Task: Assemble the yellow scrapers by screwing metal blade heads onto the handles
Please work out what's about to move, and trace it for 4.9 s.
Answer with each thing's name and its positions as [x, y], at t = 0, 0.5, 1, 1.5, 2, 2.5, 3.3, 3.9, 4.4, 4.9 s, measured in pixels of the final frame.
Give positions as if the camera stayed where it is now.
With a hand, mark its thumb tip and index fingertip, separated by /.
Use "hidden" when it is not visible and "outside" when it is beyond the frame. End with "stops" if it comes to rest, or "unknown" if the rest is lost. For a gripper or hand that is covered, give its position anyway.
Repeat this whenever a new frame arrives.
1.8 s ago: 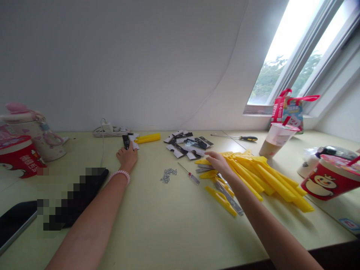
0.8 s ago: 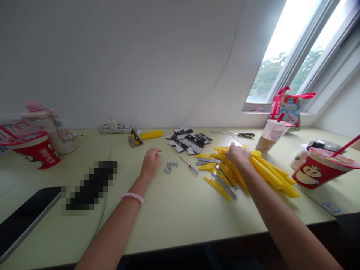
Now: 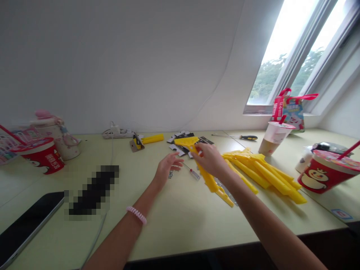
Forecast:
yellow scraper handle: [201, 165] [158, 178] [160, 179] [161, 181] [163, 183] [164, 184] [164, 186] stops
metal scraper blade: hidden [203, 160] [204, 159] [195, 148] [182, 154] [182, 158] [186, 151] [190, 162] [188, 157] [185, 154]
left hand: [174, 156]/[179, 155] [156, 156]/[160, 158] [159, 156]/[162, 160] [160, 157]/[163, 161] [163, 158]/[168, 161] [166, 159]/[170, 162] [169, 160]/[174, 164] stops
right hand: [192, 153]/[194, 153] [210, 160]/[209, 158] [213, 166]/[212, 164] [201, 152]/[200, 151] [183, 159]/[184, 156] [181, 162]/[184, 158] [185, 157]/[186, 154] [189, 155]/[187, 152] [188, 152]/[185, 152] [190, 152]/[192, 153]

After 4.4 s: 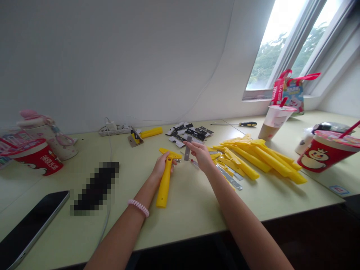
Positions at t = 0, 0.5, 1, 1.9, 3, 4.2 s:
yellow scraper handle: [165, 178] [165, 179] [166, 179] [166, 181] [167, 186] [164, 186]
metal scraper blade: [188, 148] [185, 144] [177, 141] [174, 148] [171, 151] [167, 152]
left hand: [169, 152]/[174, 156] [170, 153]/[176, 156] [171, 152]/[176, 155] [174, 151]/[176, 156] [168, 150]/[168, 153] [164, 151]/[162, 154]
right hand: [187, 143]/[185, 143] [189, 142]/[191, 143] [185, 147]/[183, 145] [179, 151]/[178, 153] [180, 151]/[179, 155] [177, 155]/[178, 159]

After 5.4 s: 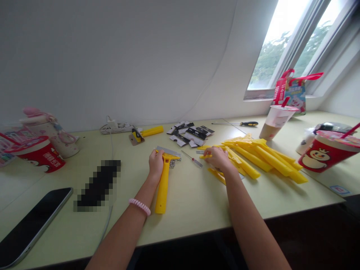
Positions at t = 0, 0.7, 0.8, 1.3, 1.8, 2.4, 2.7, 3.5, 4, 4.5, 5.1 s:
yellow scraper handle: [164, 182] [164, 183] [164, 183] [164, 183] [165, 184] [164, 184] [168, 185] [169, 188] [170, 188] [167, 184] [165, 183]
yellow plastic clamp plate: [206, 149] [212, 138] [212, 142] [183, 153] [171, 153] [172, 153] [171, 153] [172, 156] [173, 156] [174, 153] [177, 155]
left hand: [163, 150]/[162, 153] [164, 150]/[163, 153] [164, 150]/[163, 153] [166, 150]/[164, 153] [167, 149]/[166, 151] [167, 150]/[166, 152] [163, 147]/[167, 151] [165, 152]/[170, 153] [165, 151]/[170, 152] [177, 152]/[179, 157] [176, 152]/[179, 158]
right hand: [208, 159]/[204, 156] [214, 136]/[213, 136] [214, 135]/[214, 133] [189, 148]/[190, 147] [177, 152]/[179, 153] [176, 156]/[174, 157] [176, 155]/[175, 156] [177, 158]/[173, 151] [178, 158]/[175, 152] [179, 156]/[178, 150] [181, 153]/[178, 148]

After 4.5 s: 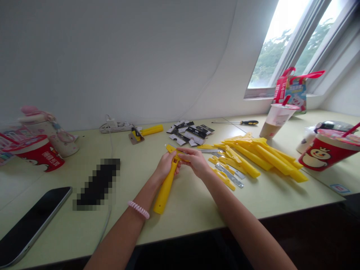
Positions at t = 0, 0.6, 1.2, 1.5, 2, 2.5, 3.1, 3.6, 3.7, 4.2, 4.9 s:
yellow scraper handle: [167, 183] [165, 182] [158, 172] [159, 174] [162, 176] [168, 187] [168, 188] [168, 188] [168, 188] [166, 185] [160, 178]
yellow plastic clamp plate: [174, 152] [177, 154] [160, 148] [162, 149] [168, 151] [182, 162] [184, 163] [184, 163] [183, 163] [180, 157] [165, 151]
left hand: [177, 151]/[179, 156] [176, 151]/[179, 157] [161, 148]/[163, 151] [162, 149]/[163, 153] [168, 151]/[169, 154] [184, 158]/[186, 163] [185, 161]/[186, 165] [186, 161]/[187, 165] [186, 160]/[187, 164] [180, 157]/[180, 161] [165, 151]/[166, 153]
right hand: [179, 155]/[178, 149] [181, 152]/[178, 147] [186, 150]/[185, 150] [182, 157]/[181, 159] [186, 156]/[184, 158] [179, 155]/[179, 156] [181, 158]/[182, 156] [181, 157]/[181, 157] [181, 157]/[181, 157] [185, 151]/[182, 154] [181, 158]/[179, 159]

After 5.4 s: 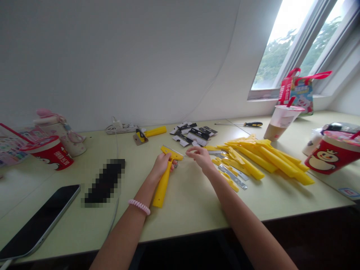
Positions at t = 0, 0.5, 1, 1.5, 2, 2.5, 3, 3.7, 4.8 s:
yellow scraper handle: [164, 179] [165, 181] [166, 181] [165, 182] [165, 181] [175, 160] [177, 161] [162, 165] [162, 165]
yellow plastic clamp plate: [172, 153] [174, 155] [175, 155] [176, 156] [177, 156] [179, 155] [179, 156] [169, 139] hidden
left hand: [171, 153]/[173, 156] [176, 155]/[177, 158] [177, 155]/[178, 158] [177, 154]/[179, 157] [177, 153]/[177, 155] [176, 173]/[184, 159] [172, 172]/[183, 162] [170, 151]/[169, 141] [170, 152]/[166, 140]
right hand: [187, 154]/[187, 154] [182, 158]/[182, 157] [182, 159]/[183, 156] [183, 157]/[182, 155] [182, 157]/[183, 157] [185, 158]/[187, 157] [185, 159]/[187, 157] [181, 158]/[179, 159] [180, 167]/[177, 169]

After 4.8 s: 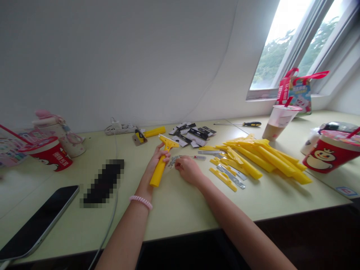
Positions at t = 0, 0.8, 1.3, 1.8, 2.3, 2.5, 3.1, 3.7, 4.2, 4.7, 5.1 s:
yellow scraper handle: [161, 165] [162, 167] [167, 170] [167, 170] [162, 167] stops
small clear-handled screwdriver: [196, 157] [196, 157] [196, 157] [196, 157] [196, 158] [196, 155] [195, 152] [195, 151] [195, 148] [194, 147] [193, 146]
small metal screw: hidden [180, 158] [186, 150] [186, 148] hidden hidden hidden hidden hidden hidden hidden
left hand: [168, 152]/[165, 140] [171, 154]/[169, 143] [178, 158]/[176, 147] [177, 158]/[176, 147] [171, 154]/[167, 145] stops
right hand: [179, 167]/[176, 169] [182, 159]/[182, 161] [187, 150]/[188, 152] [188, 148]/[188, 150] [198, 158]/[198, 157] [198, 156]/[199, 155] [198, 149]/[197, 153] [196, 146]/[198, 154] [199, 144]/[198, 147] [197, 146]/[197, 145] [196, 147]/[195, 146]

